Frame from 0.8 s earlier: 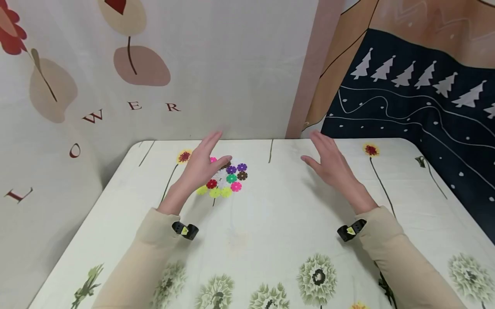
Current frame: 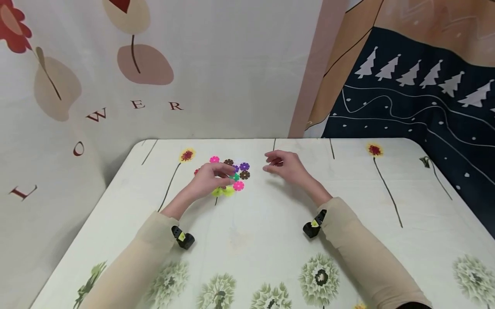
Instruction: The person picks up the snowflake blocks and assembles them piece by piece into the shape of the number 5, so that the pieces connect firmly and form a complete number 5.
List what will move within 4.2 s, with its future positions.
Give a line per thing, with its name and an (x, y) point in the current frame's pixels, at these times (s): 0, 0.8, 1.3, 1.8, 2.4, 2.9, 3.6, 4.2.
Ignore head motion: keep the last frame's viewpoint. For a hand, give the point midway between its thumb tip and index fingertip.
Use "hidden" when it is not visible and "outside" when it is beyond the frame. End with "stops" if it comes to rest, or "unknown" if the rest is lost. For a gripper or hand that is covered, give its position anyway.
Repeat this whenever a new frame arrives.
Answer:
pink snowflake block: (238, 185) (238, 185) (239, 185) (239, 184) (238, 182) (250, 172) (268, 167) (271, 166)
brown snowflake block: (244, 174) (244, 174) (244, 174) (245, 175) (255, 170) (268, 167) (278, 166) (278, 164)
left hand: (227, 178) (231, 184) (232, 186) (232, 186) (231, 181) (242, 172) (259, 168) (261, 167)
right hand: (259, 162) (241, 172) (238, 175) (240, 173) (251, 167) (263, 164) (274, 163) (274, 162)

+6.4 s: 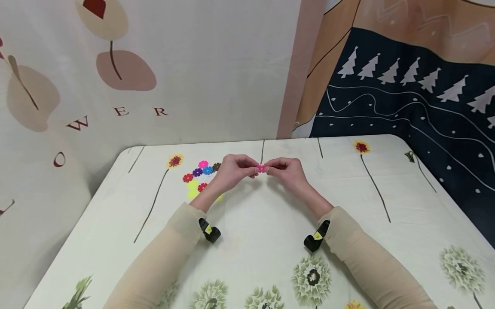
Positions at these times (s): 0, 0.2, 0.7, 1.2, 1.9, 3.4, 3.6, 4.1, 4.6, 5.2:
green snowflake block: hidden hidden (225, 181) (225, 181) (223, 180) (243, 175) (247, 174) (251, 174) stops
left hand: (252, 169) (241, 171) (219, 178) (219, 182) (219, 182) (237, 172) (240, 171) (243, 171) stops

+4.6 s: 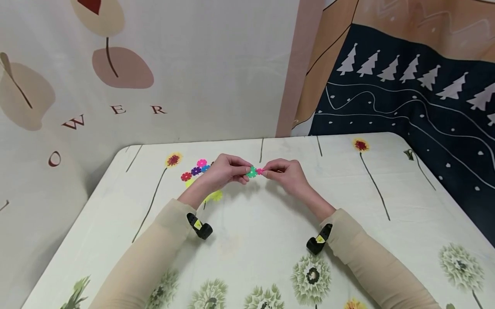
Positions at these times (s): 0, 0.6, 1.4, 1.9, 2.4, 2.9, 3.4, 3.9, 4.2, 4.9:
pink snowflake block: (260, 172) (260, 171) (266, 173) (267, 172) (268, 170) (269, 171) (270, 170) (272, 167) stops
green snowflake block: (251, 172) (252, 174) (256, 174) (256, 173) (258, 171) (259, 172) (259, 171) (261, 169) stops
purple snowflake block: (232, 168) (232, 168) (232, 168) (232, 168) (232, 168) (233, 168) (232, 167) (232, 169) (239, 171) (252, 171)
left hand: (245, 169) (245, 170) (247, 172) (242, 169) (225, 161) (228, 167) (228, 167) (226, 167) (232, 168) (245, 168)

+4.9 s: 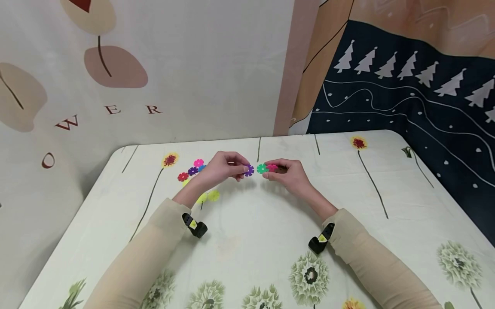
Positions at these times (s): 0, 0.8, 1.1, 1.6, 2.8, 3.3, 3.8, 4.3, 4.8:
left hand: (242, 168) (246, 171) (247, 170) (246, 165) (248, 170) (245, 170) (244, 170) (241, 171) (225, 177)
right hand: (258, 169) (258, 170) (259, 169) (258, 164) (258, 169) (257, 168) (251, 167) (243, 170) (247, 170)

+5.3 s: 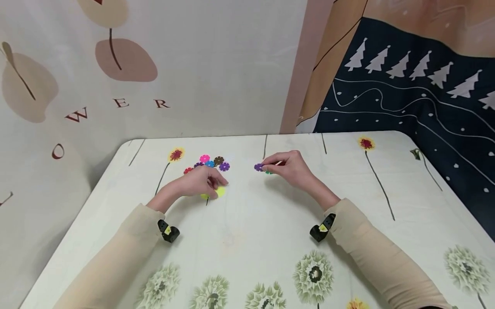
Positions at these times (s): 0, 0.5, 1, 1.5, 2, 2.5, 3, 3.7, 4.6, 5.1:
green snowflake block: (268, 172) (269, 174) (268, 174) (266, 178) (266, 180) (269, 178) (270, 177) (271, 176) (268, 184) (269, 186)
purple snowflake block: (259, 167) (260, 169) (259, 169) (257, 173) (257, 175) (259, 173) (260, 172) (262, 171) (262, 177) (263, 179)
yellow snowflake block: (220, 191) (217, 190) (229, 182) (244, 175) (247, 176) (249, 173) (251, 173) (255, 171) stops
left hand: (215, 193) (212, 193) (224, 181) (237, 172) (240, 173) (243, 170) (245, 169) stops

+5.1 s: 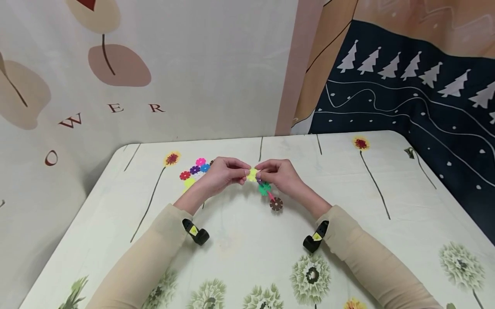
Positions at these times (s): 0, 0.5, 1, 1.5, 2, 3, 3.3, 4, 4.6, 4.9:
pink snowflake block: (271, 196) (271, 194) (268, 194) (268, 194) (267, 194) (264, 194) stops
brown snowflake block: (276, 203) (273, 204) (270, 203) (270, 202) (268, 202) stops
yellow snowflake block: (252, 175) (262, 168) stops
white snowflake block: hidden hidden (210, 185) (210, 185) (212, 186) (250, 170) (251, 170) (254, 167) (251, 168) (251, 170)
left hand: (242, 170) (220, 174) (203, 185) (204, 188) (205, 186) (241, 169) (242, 171) (245, 168) (240, 168) (240, 170)
right hand: (249, 172) (258, 167) (258, 166) (259, 166) (261, 166) (257, 166) (256, 167) (258, 165) (250, 165) (248, 168)

